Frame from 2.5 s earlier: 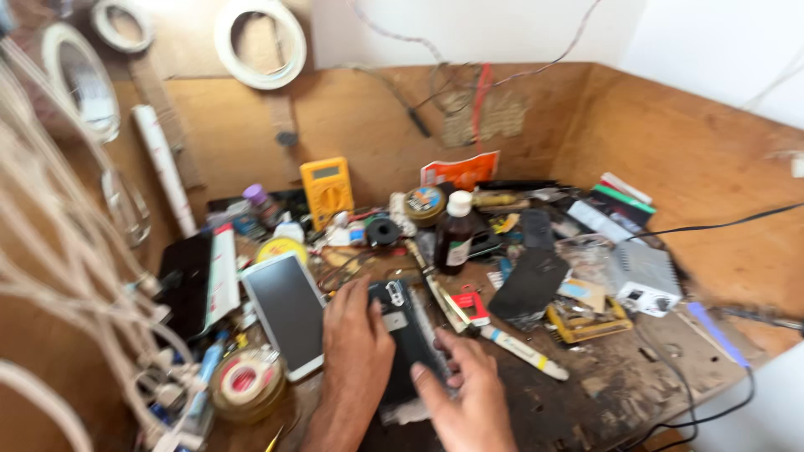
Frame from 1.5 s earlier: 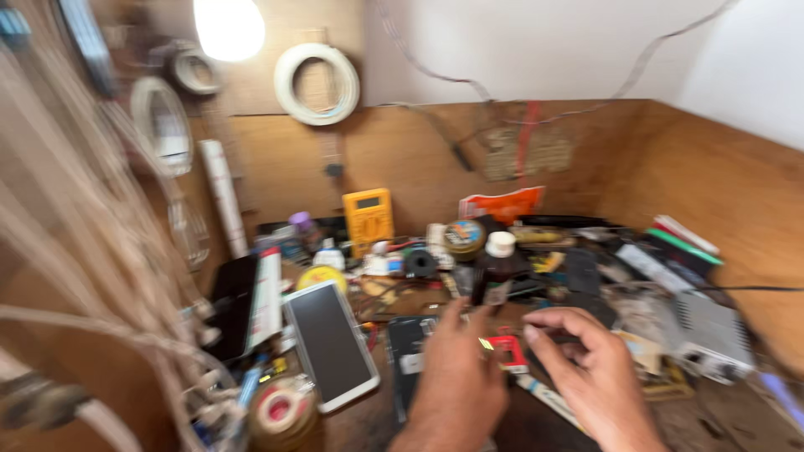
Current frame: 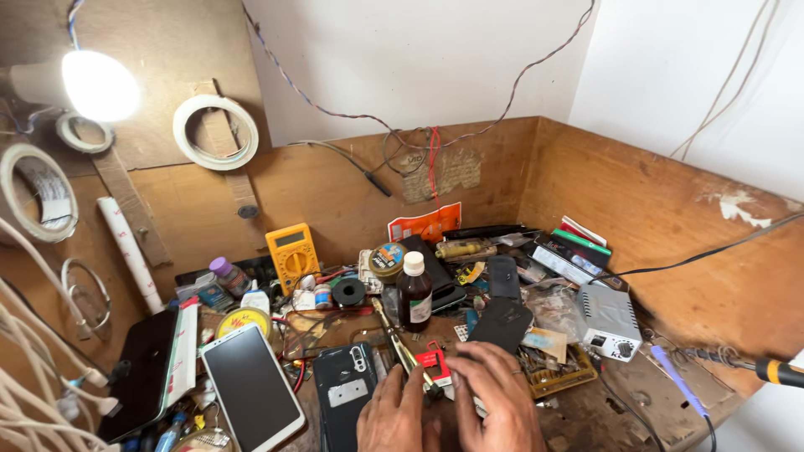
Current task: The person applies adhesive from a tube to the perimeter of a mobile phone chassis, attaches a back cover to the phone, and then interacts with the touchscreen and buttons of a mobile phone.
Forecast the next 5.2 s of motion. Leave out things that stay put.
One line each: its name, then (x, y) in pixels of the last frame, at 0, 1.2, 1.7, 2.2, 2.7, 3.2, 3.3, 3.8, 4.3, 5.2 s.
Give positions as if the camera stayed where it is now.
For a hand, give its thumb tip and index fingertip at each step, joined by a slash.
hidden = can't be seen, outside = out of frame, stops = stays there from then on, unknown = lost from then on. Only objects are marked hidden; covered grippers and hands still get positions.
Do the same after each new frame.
black cardboard glue box: (568, 264) (568, 264) (552, 254) (613, 172) (494, 341) (514, 361) (512, 358) (514, 353) (502, 346) (440, 354)
left hand: (429, 431)/(414, 361) (488, 390)/(475, 339) (485, 393)/(476, 354) (464, 346)/(465, 320) (512, 358)/(492, 317) (496, 355)/(487, 324) (493, 354)/(486, 322) (482, 362)/(478, 312) (469, 344)/(472, 325) (416, 356)/(430, 334)
right hand: (460, 378)/(452, 360) (534, 308)/(529, 299) (555, 271)/(565, 248) (601, 170)/(623, 150) (504, 379)/(493, 323) (501, 394)/(507, 349) (502, 392)/(508, 349) (522, 378)/(517, 319) (515, 363)/(511, 325) (461, 365)/(445, 325)

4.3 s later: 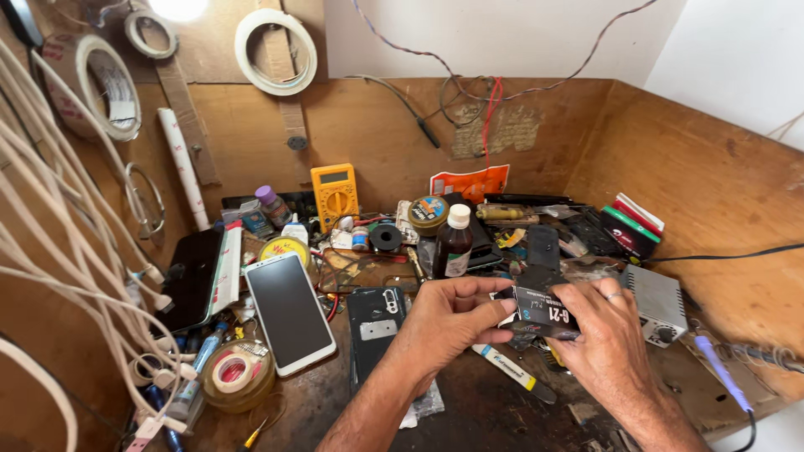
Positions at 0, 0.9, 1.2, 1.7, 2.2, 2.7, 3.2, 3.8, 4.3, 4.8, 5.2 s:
black cardboard glue box: (543, 313) (476, 311) (474, 316) (479, 309) (485, 308) (484, 312) (481, 318) (560, 260) (573, 289) stops
black and yellow adhesive tube: hidden hidden hidden hidden hidden hidden hidden (396, 242) (508, 260) (447, 338) (446, 334)
small black tube cap: hidden hidden hidden hidden hidden hidden hidden (442, 190) (520, 179) (395, 281) (394, 277)
left hand: (509, 305)/(512, 288) (453, 309)/(467, 291) (453, 310)/(466, 298) (443, 309)/(465, 292) (449, 306)/(453, 285) (457, 318)/(454, 300) (452, 325)/(459, 316) (362, 285)/(367, 289) (467, 335)/(476, 342) (384, 283)/(410, 273) (391, 267)/(407, 271)
right hand: (549, 334)/(552, 295) (493, 327)/(483, 285) (486, 331)/(479, 287) (489, 326)/(490, 289) (501, 321)/(498, 280) (503, 319)/(502, 283) (491, 333)/(488, 288) (556, 289)/(582, 238) (476, 269)/(473, 277) (444, 359)/(439, 367) (432, 363)/(445, 368)

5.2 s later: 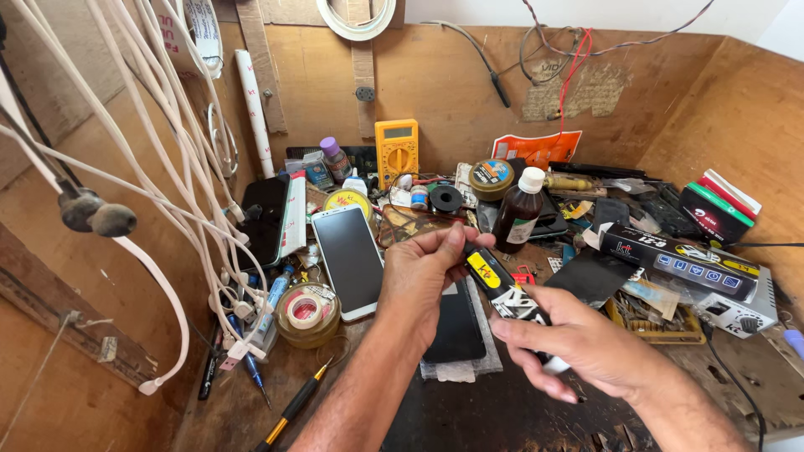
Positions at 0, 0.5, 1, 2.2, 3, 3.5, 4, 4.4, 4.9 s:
black and yellow adhesive tube: (513, 301) (533, 275) (549, 287) (617, 277) (568, 317) (559, 321) (589, 309) (579, 288) (509, 242)
small black tube cap: (462, 239) (486, 218) hidden hidden hidden hidden hidden hidden hidden
dark phone back cover: (452, 316) (452, 316) (452, 316) (452, 316) (460, 302) (459, 299) (447, 268) (428, 270) (408, 253)
left hand: (460, 228)/(475, 234) (485, 210)/(490, 208) (460, 190)/(464, 208) (422, 261)/(408, 261) (449, 289)/(402, 263) (444, 279)/(405, 255) (423, 245)/(428, 242) (386, 228)/(445, 225) (379, 232)/(418, 212)
right hand: (498, 327)/(507, 335) (512, 297)/(515, 300) (540, 311)/(534, 312) (643, 281)/(621, 285) (596, 321)/(578, 324) (590, 326)/(576, 327) (622, 312)/(597, 308) (601, 287)/(575, 288) (523, 250)/(514, 244)

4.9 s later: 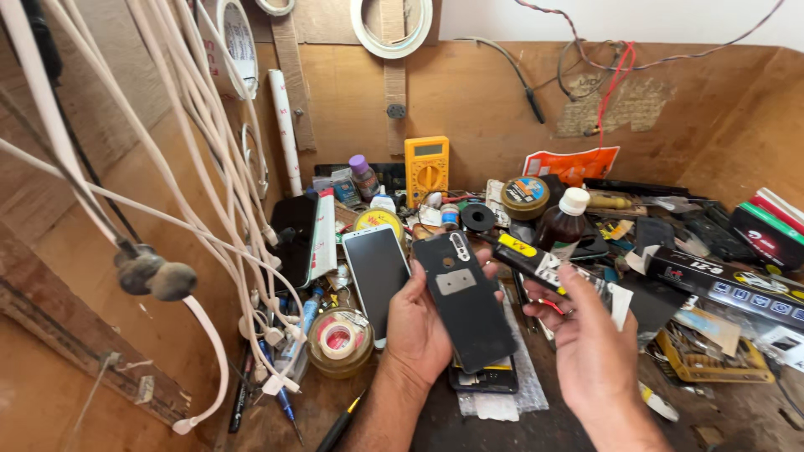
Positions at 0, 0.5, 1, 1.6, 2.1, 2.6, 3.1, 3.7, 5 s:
black and yellow adhesive tube: (553, 271) (504, 282) (487, 285) (495, 284) (500, 283) (492, 283) (502, 282) (516, 276) (570, 272)
left hand: (412, 259)/(452, 238) (419, 262)/(447, 231) (419, 263)/(445, 232) (420, 264)/(445, 231) (420, 264)/(445, 233) (420, 263)/(445, 232) (421, 265)/(444, 234) (423, 265)/(444, 234) (460, 270)/(464, 262)
right hand: (569, 280)/(558, 273) (492, 284)/(493, 266) (473, 293)/(482, 266) (481, 290)/(488, 266) (485, 287)/(494, 266) (479, 291)/(488, 266) (488, 286)/(497, 267) (503, 280)/(511, 263) (560, 270)/(568, 255)

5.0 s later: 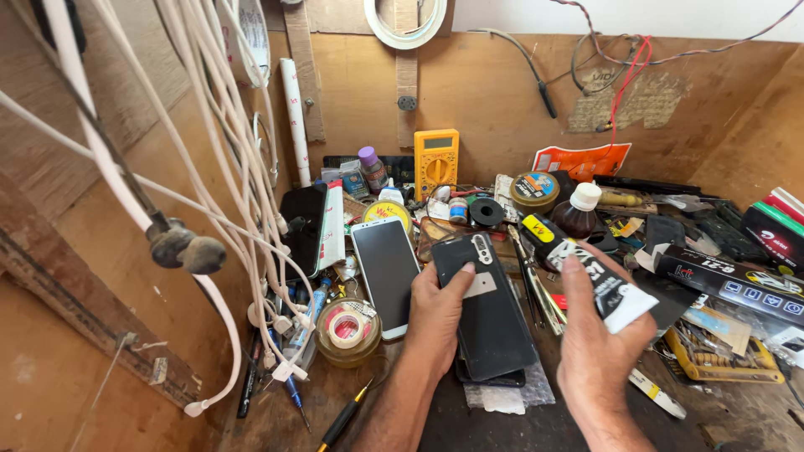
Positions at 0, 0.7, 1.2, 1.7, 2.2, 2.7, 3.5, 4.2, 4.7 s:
black and yellow adhesive tube: (584, 267) (560, 274) (536, 277) (526, 278) (535, 276) (569, 281) (546, 294) (520, 292) (520, 291)
dark phone back cover: (484, 305) (505, 290) (502, 295) (502, 297) (502, 295) (502, 283) (503, 265) stops
left hand: (472, 263)/(475, 256) (472, 274)/(457, 263) (476, 276)/(465, 269) (475, 279)/(464, 268) (476, 280)/(464, 268) (470, 275)/(459, 264) (476, 284)/(464, 273) stops
right hand: (574, 266)/(583, 251) (549, 277)/(554, 257) (521, 282)/(527, 262) (514, 283)/(521, 262) (520, 281)/(526, 261) (556, 280)/(565, 262) (529, 294)/(535, 279) (511, 297)/(517, 279) (510, 299)/(517, 279)

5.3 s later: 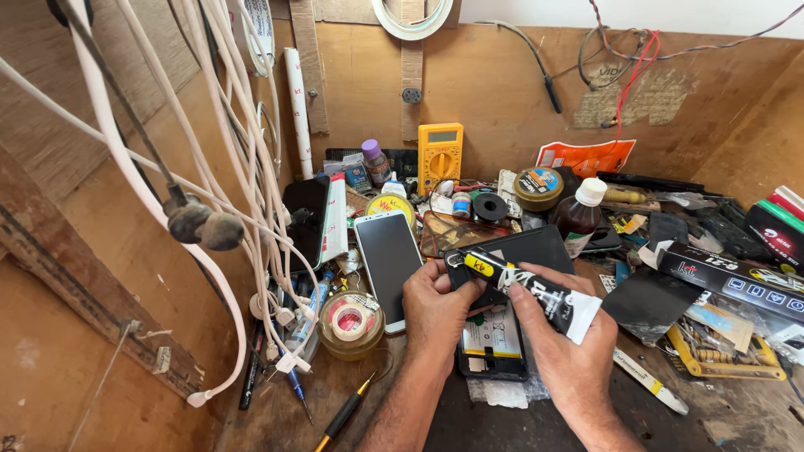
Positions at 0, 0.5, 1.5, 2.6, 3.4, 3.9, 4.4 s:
black and yellow adhesive tube: (528, 288) (536, 286) (558, 285) (584, 277) (615, 271) (615, 270) (635, 269)
right hand: (517, 294)/(524, 273) (525, 291)/(533, 274) (545, 286)/(552, 270) (573, 276)/(580, 264) (604, 268)/(611, 261) (607, 270)/(613, 265) (627, 269)/(637, 260)

